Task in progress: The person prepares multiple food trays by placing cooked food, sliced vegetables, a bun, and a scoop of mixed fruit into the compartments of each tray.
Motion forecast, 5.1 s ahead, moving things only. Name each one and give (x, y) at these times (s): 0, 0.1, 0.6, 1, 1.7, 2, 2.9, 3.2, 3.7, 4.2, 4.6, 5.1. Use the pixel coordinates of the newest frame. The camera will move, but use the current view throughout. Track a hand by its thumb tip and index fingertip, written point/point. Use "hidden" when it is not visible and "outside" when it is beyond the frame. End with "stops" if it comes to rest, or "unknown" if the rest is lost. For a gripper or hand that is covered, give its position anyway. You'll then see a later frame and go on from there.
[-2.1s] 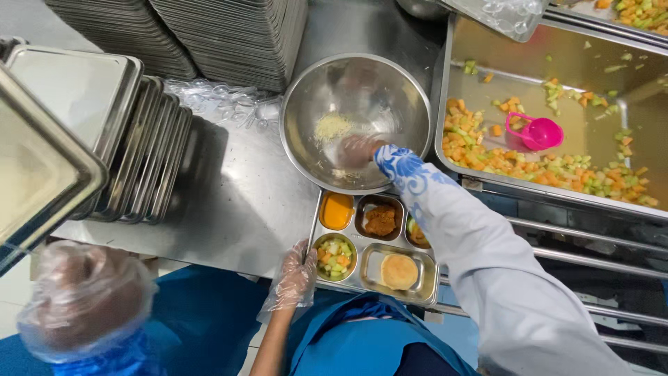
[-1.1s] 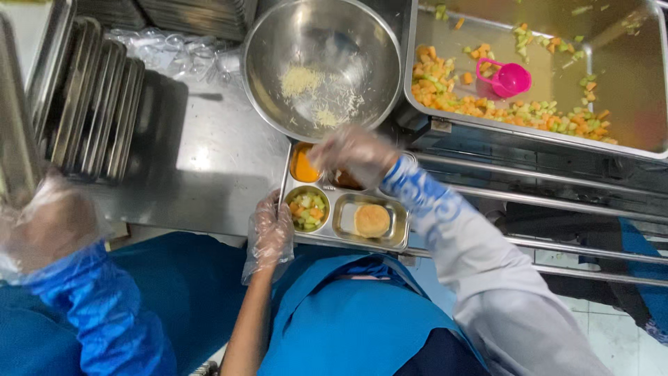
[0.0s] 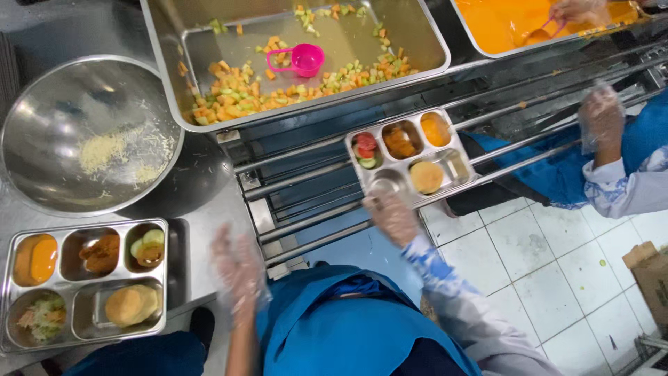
steel compartment food tray: (410, 159) (388, 167) (313, 203) (318, 206) (313, 200) (313, 199) (308, 193) (311, 191) (311, 191) (316, 189) (268, 210) (200, 227)
pink plastic scoop: (305, 60) (305, 60) (293, 62) (291, 57) (264, 105) (263, 91) (291, 195) (302, 122) (283, 202) (286, 59) (232, 32) (232, 32)
left hand: (244, 242)/(225, 231) (275, 233)/(256, 219) (268, 226)/(244, 213) (259, 218)/(251, 206) (251, 206)/(247, 197) (256, 210)/(234, 199) (276, 246)/(259, 216) (282, 241)/(276, 218) (259, 219)/(232, 209) (265, 225)/(259, 221) (214, 247)/(212, 241) (117, 224)/(93, 216)
right hand: (368, 207)/(372, 192) (343, 215)/(347, 205) (281, 71)/(273, 45) (268, 43)/(277, 37) (267, 55)/(254, 65) (275, 34)/(260, 52) (313, 162)/(289, 176) (343, 85)/(329, 110) (281, 219)/(284, 215) (309, 38)/(298, 47) (129, 114)/(121, 113) (150, 155)/(163, 149)

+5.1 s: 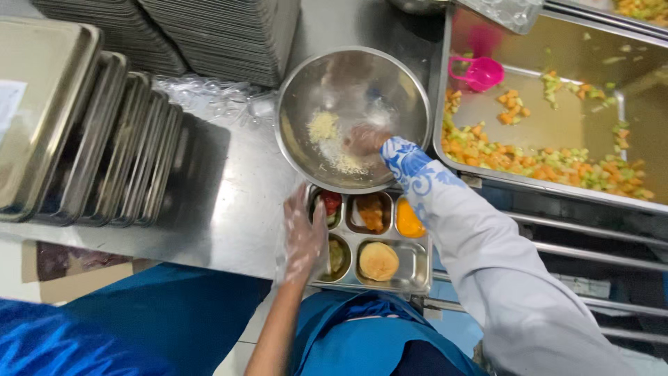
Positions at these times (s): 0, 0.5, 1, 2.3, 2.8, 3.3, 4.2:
steel compartment food tray: (368, 239) (368, 240) (366, 232) (261, 227) stops
steel compartment food tray: hidden hidden hidden outside outside outside (579, 221)
left hand: (322, 209)/(303, 189) (327, 185)/(326, 171) (305, 243)/(295, 228) (265, 245)/(230, 240) (479, 291)/(462, 250) (484, 291)/(453, 252) (439, 255)/(410, 219)
right hand: (346, 148)/(355, 146) (357, 139)/(359, 140) (336, 249)/(325, 240) (547, 260)/(539, 244) (521, 300)/(536, 280) (584, 298)/(589, 307) (467, 89)/(477, 60)

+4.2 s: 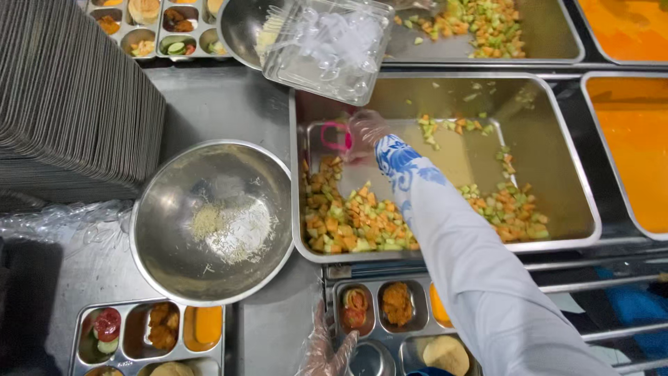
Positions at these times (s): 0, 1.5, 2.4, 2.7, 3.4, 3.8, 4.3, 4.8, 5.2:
steel compartment food tray: (402, 332) outside outside outside outside outside (351, 355) (278, 351) (270, 350)
pink plastic scoop: (350, 138) (363, 200) (368, 339) (417, 184) (406, 148) stops
left hand: (351, 335)/(320, 297) (360, 367)/(328, 328) (353, 370)/(342, 340) (357, 369)/(346, 337) (365, 373)/(349, 337) (348, 366)/(334, 338) (290, 357)/(287, 335) (225, 360)/(222, 343) (217, 359)/(217, 341)
right hand: (344, 152)/(347, 122) (390, 182)/(377, 177) outside (456, 240)/(470, 219) (369, 307)/(365, 300) (375, 370)/(369, 354) (261, 250)/(254, 243) (232, 229)/(239, 235) (259, 240)/(265, 231)

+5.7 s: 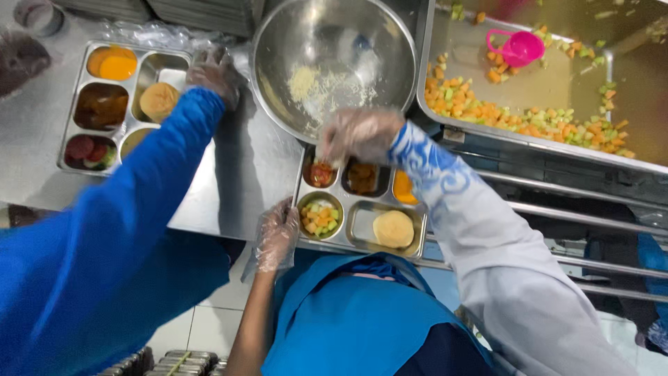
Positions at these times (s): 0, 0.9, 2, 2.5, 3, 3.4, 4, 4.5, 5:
steel compartment food tray: (360, 204) (250, 191) stops
steel compartment food tray: hidden hidden outside outside outside outside (540, 248) (487, 212) (513, 210)
pink plastic scoop: (521, 48) (521, 48) (521, 48) (521, 48) (521, 48) (521, 48) (521, 48) (517, 41) (432, 90)
left hand: (295, 208)/(296, 197) (265, 230)/(234, 214) (447, 245)/(427, 213) (445, 244)/(427, 215) (446, 244)/(429, 216) (452, 247)/(436, 219) (429, 236)/(406, 203) (407, 224)/(379, 194) (423, 222)/(391, 189)
right hand: (348, 135)/(334, 138) (485, 223)/(486, 210) (498, 253)/(511, 236) (496, 255)/(506, 239) (498, 252)/(505, 238) (614, 269)/(631, 274) (578, 93)/(550, 93) (507, 27)/(498, 39) (450, 95)/(448, 89)

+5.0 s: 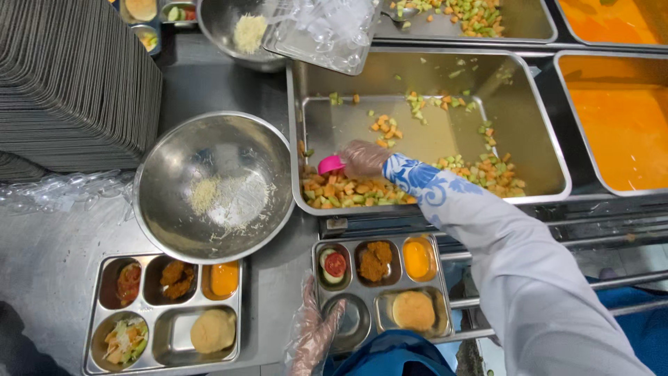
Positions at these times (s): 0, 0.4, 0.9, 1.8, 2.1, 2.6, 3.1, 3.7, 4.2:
steel compartment food tray: (381, 292) (393, 310) (396, 328) (383, 291) (357, 288) (336, 289) (327, 292) (321, 297) (270, 304)
pink plastic scoop: (333, 165) (369, 154) (365, 263) (404, 164) (391, 146) stops
left hand: (342, 302)/(309, 273) (340, 315)/(312, 288) (324, 324)/(322, 295) (327, 287)/(319, 277) (309, 291)/(299, 281) (290, 302)/(284, 294) (281, 298)/(274, 290) (265, 296)/(264, 289) (211, 301)/(200, 294)
right hand: (344, 169)/(343, 164) (390, 167)/(382, 170) (385, 283)/(382, 285) (398, 160)/(426, 158) (252, 173)/(249, 172) (223, 186)/(227, 186) (236, 179)/(241, 178) (288, 310)/(282, 304) (293, 293)/(277, 287)

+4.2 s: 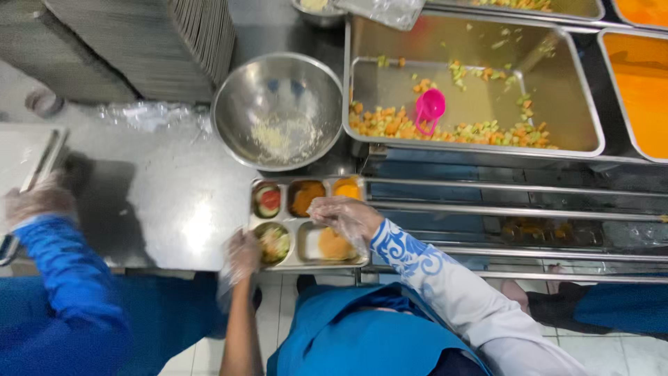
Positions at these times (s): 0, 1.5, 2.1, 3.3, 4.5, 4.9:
steel compartment food tray: (308, 222) (256, 243) stops
left hand: (253, 226)/(244, 220) (418, 250)/(394, 215) (416, 251)/(393, 220) (374, 175)/(359, 141) (418, 257)/(404, 223) (420, 257)/(405, 223)
right hand: (331, 209)/(317, 205) (443, 241)/(455, 225) (430, 241)/(459, 215) (428, 248)/(459, 219) (423, 244)/(448, 217) (424, 244)/(449, 218)

